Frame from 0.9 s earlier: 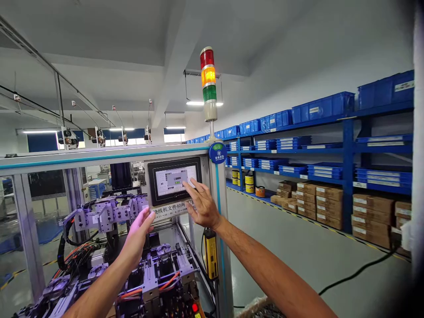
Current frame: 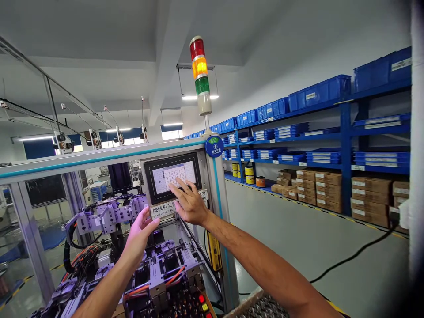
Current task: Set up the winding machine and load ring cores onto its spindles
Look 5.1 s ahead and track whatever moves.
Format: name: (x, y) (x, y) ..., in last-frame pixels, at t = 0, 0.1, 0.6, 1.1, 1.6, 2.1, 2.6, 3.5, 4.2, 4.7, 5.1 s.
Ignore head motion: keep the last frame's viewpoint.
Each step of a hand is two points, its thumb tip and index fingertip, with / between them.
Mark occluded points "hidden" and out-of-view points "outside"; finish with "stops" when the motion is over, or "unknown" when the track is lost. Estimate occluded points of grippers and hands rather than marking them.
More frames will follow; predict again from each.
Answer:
right hand: (177, 201)/(170, 188) (176, 202)/(170, 188) (176, 203)/(172, 188) (175, 203)/(170, 188) (190, 203)/(186, 187) (185, 200)/(179, 185) (204, 185)/(212, 170) (198, 195)/(198, 179) (203, 186)/(208, 171) (204, 184)/(210, 170) (194, 192)/(195, 176)

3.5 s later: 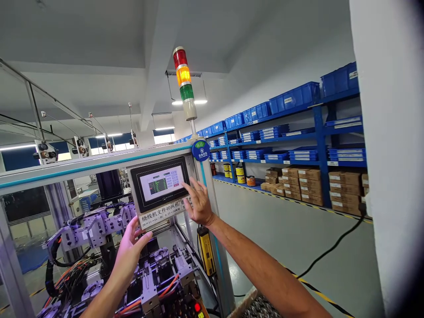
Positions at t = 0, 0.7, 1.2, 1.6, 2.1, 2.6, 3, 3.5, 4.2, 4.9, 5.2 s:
right hand: (186, 199)/(185, 183) (191, 190)/(195, 175) (192, 188)/(197, 174) (183, 196)/(182, 180) (176, 197)/(171, 184) (177, 197)/(171, 184) (176, 197)/(171, 184) (178, 197)/(173, 184) (180, 198)/(174, 183) (187, 200)/(181, 186) (185, 200)/(180, 185)

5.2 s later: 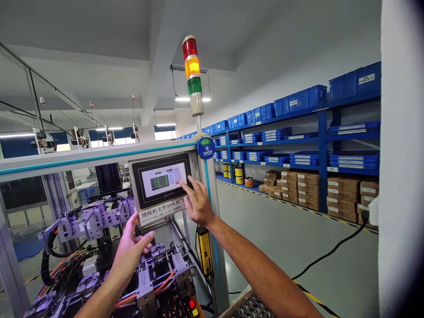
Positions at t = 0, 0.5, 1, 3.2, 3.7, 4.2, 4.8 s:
right hand: (187, 199)/(183, 183) (197, 192)/(204, 177) (187, 200)/(188, 184) outside outside outside outside

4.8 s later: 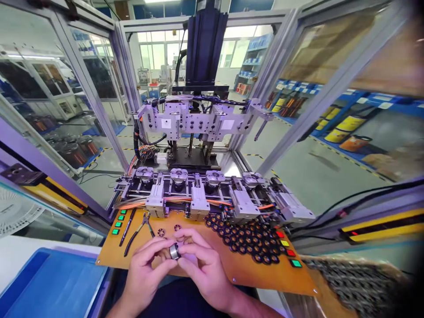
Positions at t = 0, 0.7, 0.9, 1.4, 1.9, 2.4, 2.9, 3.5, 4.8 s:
black ring core: (175, 252) (150, 165) (141, 166) (144, 167) (143, 169) (141, 170) (145, 170) stops
black ring core: hidden hidden hidden hidden hidden hidden hidden (225, 250) (183, 168)
left hand: (173, 259)/(174, 243) (152, 250)/(149, 262) (151, 249)/(150, 257) (153, 248)/(152, 253) (153, 249)/(152, 254) (152, 247)/(151, 252) (155, 248)/(151, 248) (192, 260)/(195, 255) (152, 242)/(146, 231)
right hand: (180, 260)/(175, 255) (152, 171)/(151, 172) (144, 169)/(142, 171) (146, 170)/(146, 172) (147, 170)/(148, 172) (151, 175)/(146, 174) (244, 232)/(242, 224) (229, 256)/(224, 252) (184, 171)/(183, 172)

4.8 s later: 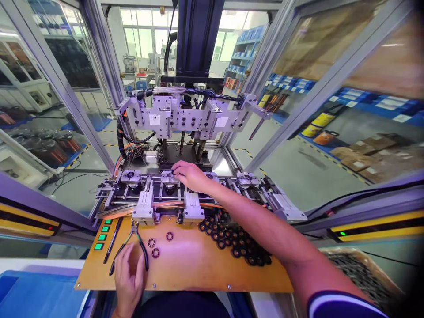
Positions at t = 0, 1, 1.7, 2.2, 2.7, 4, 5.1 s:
black ring core: hidden hidden hidden (213, 260) (191, 274) (211, 175) (210, 177)
left hand: (140, 258)/(133, 246) (141, 256)/(132, 244) (138, 264)/(137, 253) (195, 280)/(199, 271) (190, 281)/(193, 264) (148, 255)/(137, 241) (150, 254)/(138, 241)
right hand: (176, 176)/(174, 177) (174, 177)/(171, 177) (222, 234)/(215, 226) (219, 266)/(214, 262) (194, 284)/(189, 282) (212, 177)/(209, 178) (224, 185)/(208, 178)

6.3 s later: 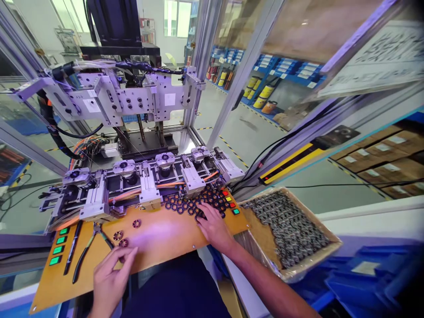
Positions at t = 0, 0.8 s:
black ring core: (199, 215) (150, 245)
left hand: (134, 253)/(130, 254) (151, 254)/(151, 240)
right hand: (200, 221)/(198, 220) (155, 250)/(151, 252)

